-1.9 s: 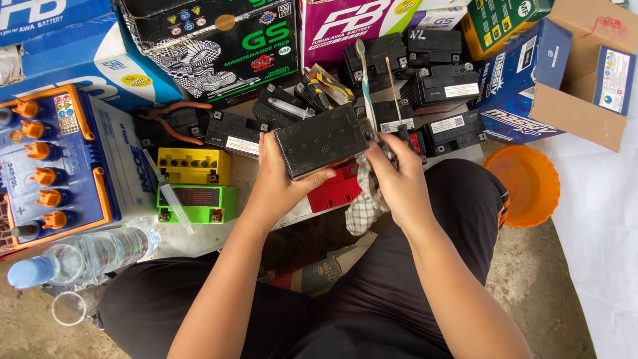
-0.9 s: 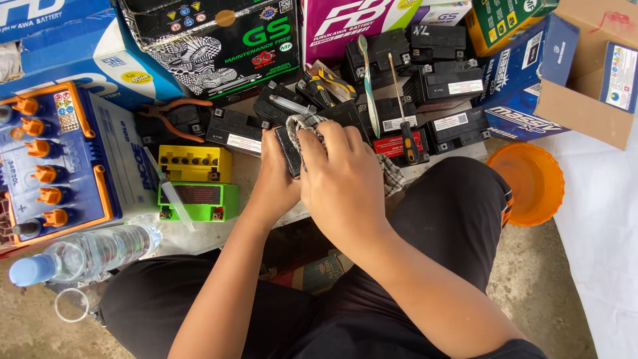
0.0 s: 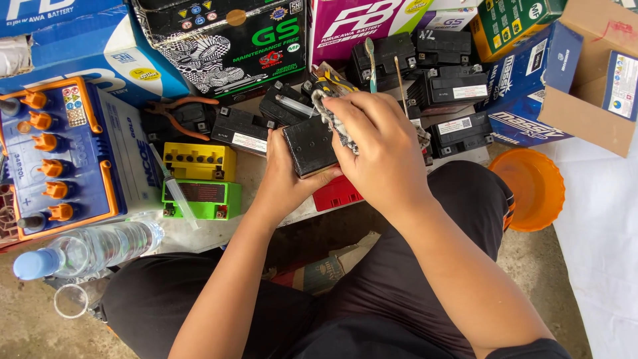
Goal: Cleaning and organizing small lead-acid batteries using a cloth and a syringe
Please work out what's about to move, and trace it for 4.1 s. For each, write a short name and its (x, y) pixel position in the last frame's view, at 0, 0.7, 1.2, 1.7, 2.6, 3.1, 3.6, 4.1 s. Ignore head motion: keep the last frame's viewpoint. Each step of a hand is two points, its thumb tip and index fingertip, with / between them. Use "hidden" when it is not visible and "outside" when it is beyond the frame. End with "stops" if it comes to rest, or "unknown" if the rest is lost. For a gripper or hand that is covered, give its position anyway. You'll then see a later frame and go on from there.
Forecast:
small black lead-acid battery: (325, 143) (310, 142) (336, 138) (314, 147) (337, 139) (325, 143) (339, 136) (339, 136)
checked cleaning cloth: (339, 122) (312, 115) (282, 110) (299, 94) (272, 104) (345, 103) (281, 129) (263, 104)
left hand: (338, 174)/(297, 137) (324, 172)/(298, 127) (332, 175)/(296, 130) (329, 175)/(296, 130) (328, 175)/(293, 124) (341, 176)/(300, 134) (328, 171)/(297, 133) (328, 169)/(308, 128)
right hand: (335, 122)/(323, 102) (292, 157)/(298, 105) (281, 132)/(273, 110) (304, 115)/(289, 97) (274, 130)/(261, 105) (344, 105)/(343, 73) (288, 144)/(278, 123) (268, 130)/(255, 107)

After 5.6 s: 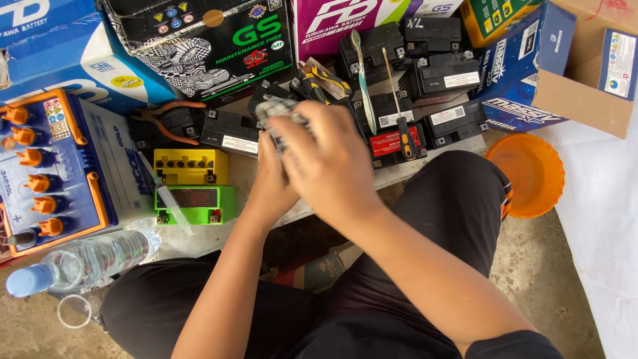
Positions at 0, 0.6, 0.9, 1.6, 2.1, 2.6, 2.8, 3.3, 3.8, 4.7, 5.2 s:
small black lead-acid battery: (324, 138) (317, 131) (315, 137) (309, 135) (327, 139) (329, 141) (322, 146) (319, 148) (320, 144) (323, 144) (329, 141)
checked cleaning cloth: (280, 120) (290, 131) (366, 112) (399, 146) (380, 145) (402, 120) (347, 123) (340, 113) (292, 130) (358, 96) (270, 113)
left hand: (304, 162)/(280, 126) (308, 163)/(284, 134) (329, 172)/(286, 137) (318, 168)/(275, 117) (327, 172)/(317, 105) (335, 175)/(288, 99) (329, 182)/(292, 117) (326, 181)/(295, 131) (318, 182)/(293, 126) (328, 180)/(296, 131) (317, 182)/(299, 137)
right hand: (294, 146)/(276, 119) (297, 154)/(282, 131) (366, 122)/(360, 95) (387, 141)/(394, 124) (367, 144)/(372, 126) (397, 121)/(406, 92) (346, 132)/(343, 106) (345, 130)/(337, 106) (303, 145)/(287, 119) (361, 97)/(353, 73) (276, 128)/(260, 104)

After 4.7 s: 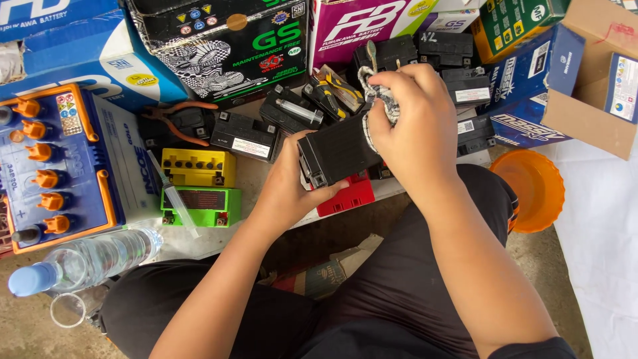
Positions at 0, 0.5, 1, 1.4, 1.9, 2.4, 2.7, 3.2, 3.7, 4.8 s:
checked cleaning cloth: (380, 106) (293, 119) (390, 83) (298, 118) (414, 104) (418, 146) (375, 156) (372, 152) (373, 150) (359, 211)
left hand: (342, 186)/(314, 136) (331, 188)/(315, 142) (342, 189)/(316, 137) (335, 191)/(313, 136) (345, 189)/(314, 138) (344, 183)/(335, 117) (341, 181)/(340, 117) (247, 235)/(206, 196) (237, 270)/(199, 223) (267, 208)/(281, 148)
right hand: (382, 107)/(377, 83) (297, 134)/(285, 110) (387, 93)/(387, 64) (306, 128)/(290, 101) (413, 93)/(413, 69) (405, 135)/(415, 110) (369, 146)/(363, 126) (369, 150)/(366, 127) (367, 148)/(364, 124) (354, 217)/(353, 187)

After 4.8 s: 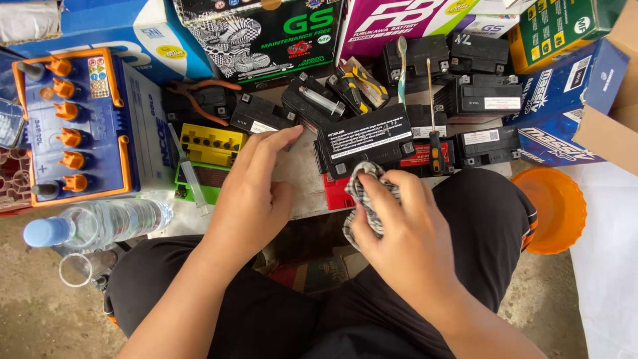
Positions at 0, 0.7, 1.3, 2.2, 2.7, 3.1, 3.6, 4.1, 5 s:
small black lead-acid battery: (366, 141) (366, 141) (356, 149) (355, 148) (358, 147) (359, 146) stops
checked cleaning cloth: (368, 201) (252, 158) (300, 176) (304, 168) (300, 162) (298, 168) (298, 176) (301, 174) (298, 160)
left hand: (278, 190)/(298, 131) (275, 183)/(233, 121) (308, 178)/(302, 150) (305, 168)/(300, 146) (304, 164)/(302, 139) (306, 168)/(303, 145) (304, 168)/(304, 154) (307, 171)/(307, 152) (306, 162)/(301, 137)
right hand: (362, 208)/(364, 177) (344, 201)/(335, 108) (344, 185)/(331, 121) (340, 183)/(333, 117) (336, 182)/(335, 116) (341, 181)/(337, 116) (379, 178)/(372, 95) (379, 179)/(371, 114) (379, 178)/(370, 114)

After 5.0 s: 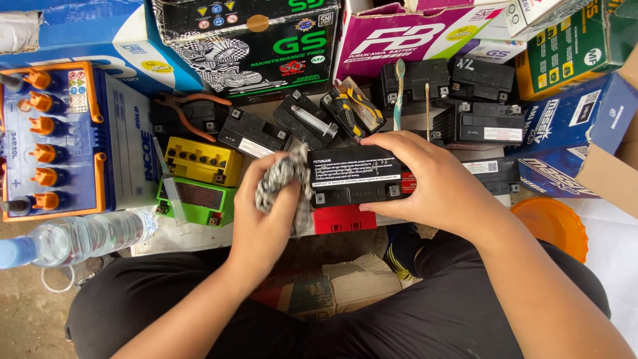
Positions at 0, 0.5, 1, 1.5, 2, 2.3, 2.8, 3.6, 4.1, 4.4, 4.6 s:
checked cleaning cloth: (284, 185) (292, 209) (290, 196) (288, 176) (285, 182) (291, 185) (284, 173) (286, 171) (287, 195) (291, 182) (292, 207)
left hand: (292, 188)/(289, 161) (297, 207)/(297, 183) (294, 194)/(297, 174) (292, 174)/(292, 153) (292, 182)/(289, 157) (294, 183)/(293, 161) (290, 172)/(287, 148) (291, 169)/(289, 146) (292, 198)/(288, 171) (295, 181)/(293, 160) (297, 207)/(294, 182)

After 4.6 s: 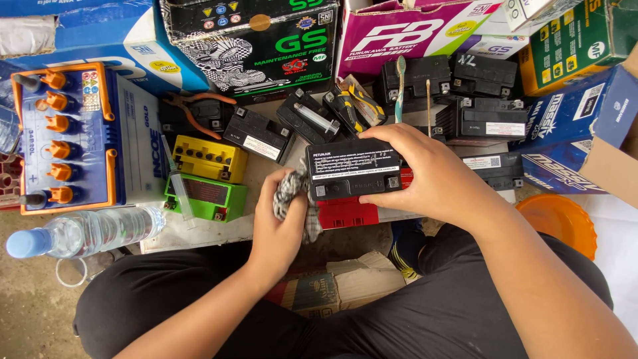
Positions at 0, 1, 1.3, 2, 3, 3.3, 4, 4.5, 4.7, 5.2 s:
checked cleaning cloth: (295, 199) (291, 179) (291, 170) (295, 166) (271, 208) (340, 234) (334, 152) (364, 139) (330, 139) (394, 136)
left hand: (300, 200)/(298, 176) (295, 186)/(290, 157) (299, 182)/(293, 149) (300, 181)/(300, 144) (278, 225)/(281, 180) (338, 232)/(336, 162) (307, 172)/(301, 133) (312, 172)/(302, 135) stops
right hand: (369, 204)/(363, 139) (370, 204)/(362, 138) (370, 204)/(362, 140) (368, 205)/(362, 139) (360, 207)/(367, 116) (329, 288)/(334, 204) (338, 200)/(315, 117) (357, 160)/(349, 130) (321, 157)/(308, 130) (391, 162)/(373, 135)

